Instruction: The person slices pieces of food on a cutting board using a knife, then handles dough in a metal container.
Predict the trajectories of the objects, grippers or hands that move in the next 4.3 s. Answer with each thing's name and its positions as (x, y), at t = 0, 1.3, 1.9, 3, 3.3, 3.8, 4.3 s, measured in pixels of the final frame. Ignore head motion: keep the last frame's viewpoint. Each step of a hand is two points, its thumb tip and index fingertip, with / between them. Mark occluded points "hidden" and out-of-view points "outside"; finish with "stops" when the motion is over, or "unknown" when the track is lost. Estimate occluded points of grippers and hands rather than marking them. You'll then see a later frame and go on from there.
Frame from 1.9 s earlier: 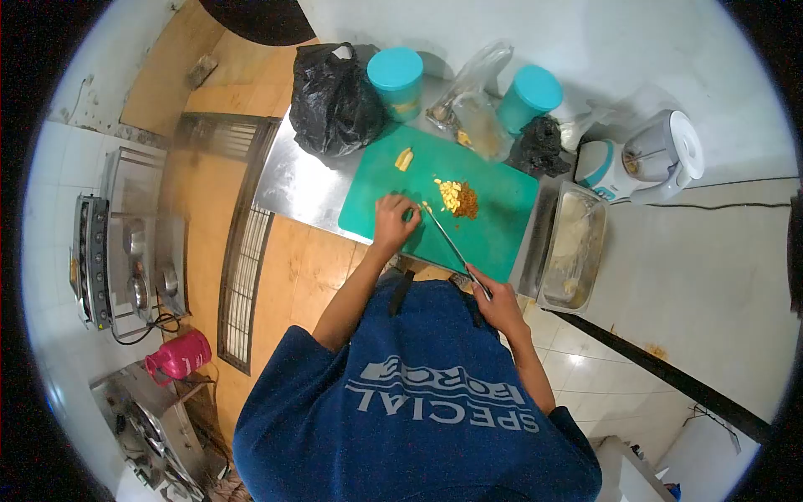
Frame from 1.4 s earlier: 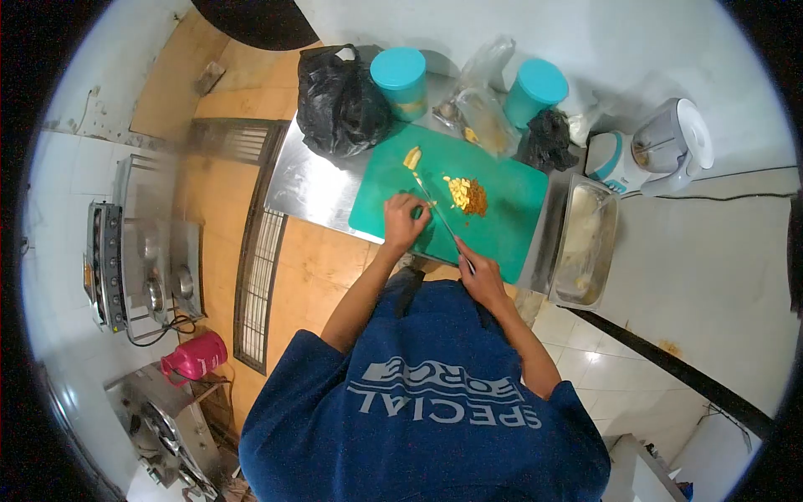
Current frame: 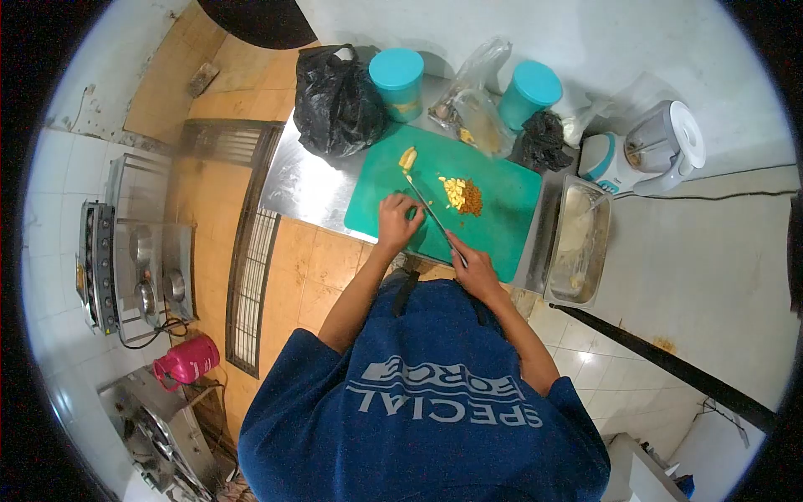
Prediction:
kitchen knife: (438, 223) (438, 228) (439, 230) (439, 231) (455, 250) (448, 235) (445, 240)
right hand: (452, 253)/(448, 230) (452, 256)/(446, 233) (452, 257)/(447, 235) (454, 261)/(449, 241) (469, 276)/(462, 253) (465, 266)/(458, 244) (458, 265)/(452, 243)

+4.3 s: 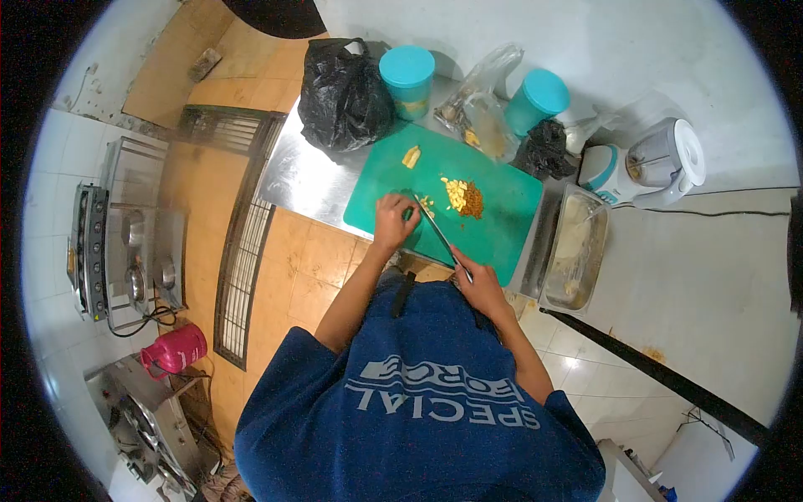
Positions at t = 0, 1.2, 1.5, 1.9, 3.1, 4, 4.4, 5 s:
kitchen knife: (445, 241) (472, 232) (473, 245) (488, 231) (485, 237) (443, 249) (470, 238) (466, 236)
left hand: (418, 211)/(415, 206) (422, 189)/(440, 191) (440, 198)/(429, 178) (441, 205)/(438, 178) (451, 217)/(469, 193) (416, 174)/(419, 150) (406, 177)/(407, 158) (413, 168)/(413, 147)
right hand: (457, 267)/(452, 245) (483, 266)/(481, 244) (488, 269)/(479, 245) (490, 262)/(491, 236) (488, 276)/(488, 254) (456, 276)/(452, 259) (480, 268)/(479, 251) (473, 265)/(473, 246)

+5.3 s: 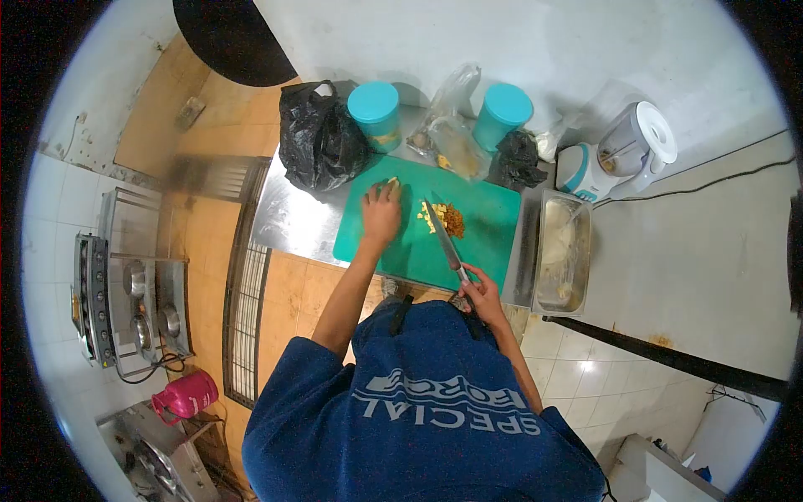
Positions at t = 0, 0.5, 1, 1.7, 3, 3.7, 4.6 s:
long peeled ginger piece: (391, 184) (395, 205) (400, 227) (407, 236) stops
left hand: (396, 206)/(397, 185) (404, 196)/(401, 181) (399, 233)/(400, 221) (408, 240)/(407, 231) (408, 240)/(407, 233) (412, 233)/(410, 229) (410, 233)/(408, 230)
right hand: (461, 283)/(460, 264) (460, 279)/(459, 260) (456, 280)/(453, 263) (457, 280)/(455, 262) (453, 283)/(451, 264) (451, 282)/(446, 257) (473, 301)/(465, 278)

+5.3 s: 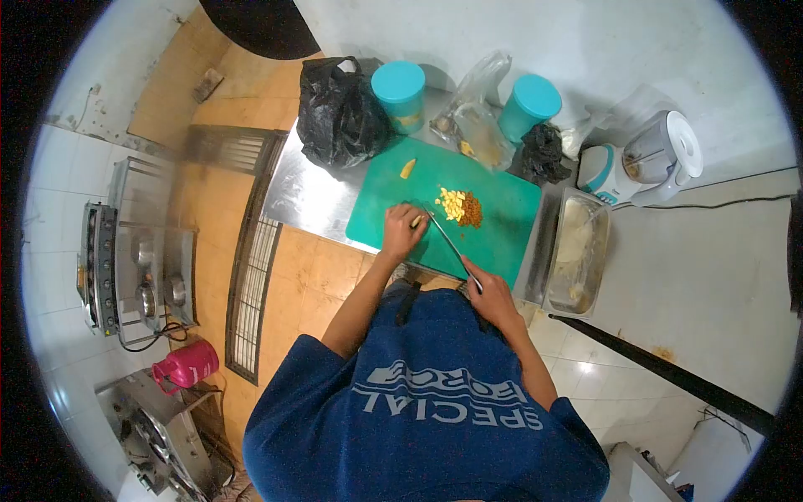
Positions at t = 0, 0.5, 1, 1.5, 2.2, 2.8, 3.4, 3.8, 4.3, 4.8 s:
kitchen knife: (458, 254) (468, 256) (444, 226) (432, 218) (457, 252) (442, 227) (434, 226) (462, 260) (451, 240) (433, 226)
right hand: (471, 280)/(463, 256) (483, 289)/(477, 264) (456, 255)/(454, 227) (442, 249)/(437, 221) (473, 284)/(466, 254) (455, 261)/(451, 232) (448, 258)/(441, 230) (481, 290)/(471, 263) (467, 273)/(460, 246) (447, 259)/(441, 231)

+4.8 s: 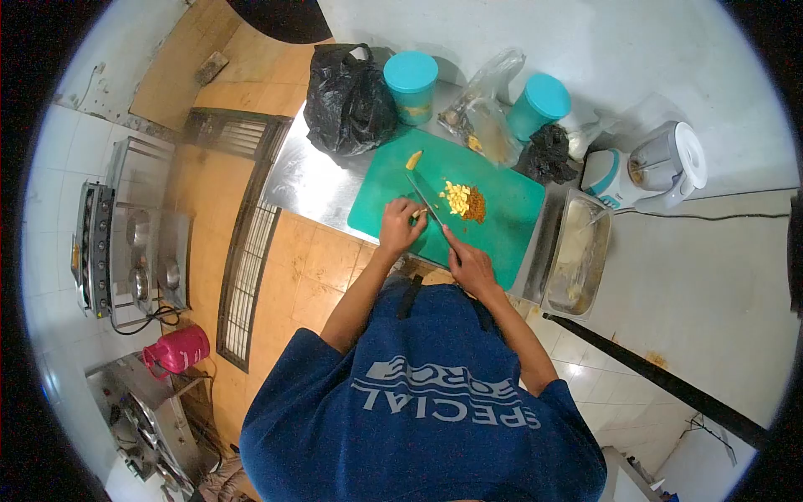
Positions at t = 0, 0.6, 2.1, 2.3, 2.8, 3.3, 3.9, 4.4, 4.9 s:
kitchen knife: (437, 218) (464, 255) (456, 245) (464, 247) (455, 236) (454, 237) (447, 239) (450, 242) (446, 246)
long peeled ginger piece: (418, 213) (418, 213) (417, 213) (420, 212) (419, 209) (420, 210) (410, 201) (416, 206) (407, 195)
left hand: (424, 215)/(422, 209) (423, 214)/(421, 209) (421, 214)/(419, 208) (418, 218)/(416, 211) (418, 213)/(416, 205) (416, 214)/(417, 206) (404, 207)/(406, 199) (418, 213)/(417, 202) (402, 202)/(404, 191)
right hand: (450, 252)/(445, 224) (482, 286)/(472, 258) (470, 275)/(461, 248) (479, 282)/(472, 255) (467, 270)/(463, 240) (465, 271)/(461, 242) (462, 272)/(457, 245) stops

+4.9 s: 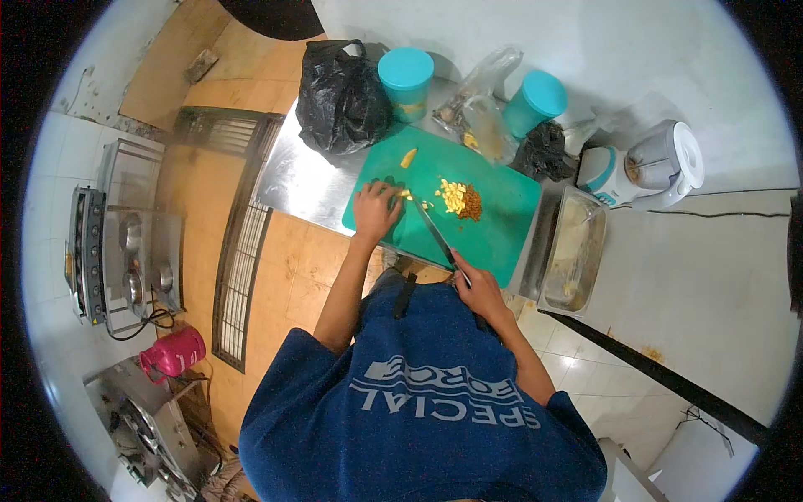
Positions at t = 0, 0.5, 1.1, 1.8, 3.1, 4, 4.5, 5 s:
kitchen knife: (443, 245) (443, 247) (439, 234) (462, 235) (458, 245) (451, 228) (456, 241) (466, 248)
long peeled ginger piece: (403, 193) (403, 193) (402, 213) (426, 207) stops
left hand: (398, 201)/(400, 190) (398, 199)/(401, 189) (398, 219)/(397, 209) (424, 214)/(425, 205) stops
right hand: (456, 275)/(452, 248) (457, 276)/(453, 247) (449, 262)/(447, 235) (469, 264)/(470, 236) (466, 276)/(465, 249) (461, 265)/(460, 236) (469, 276)/(465, 248) (481, 283)/(477, 256)

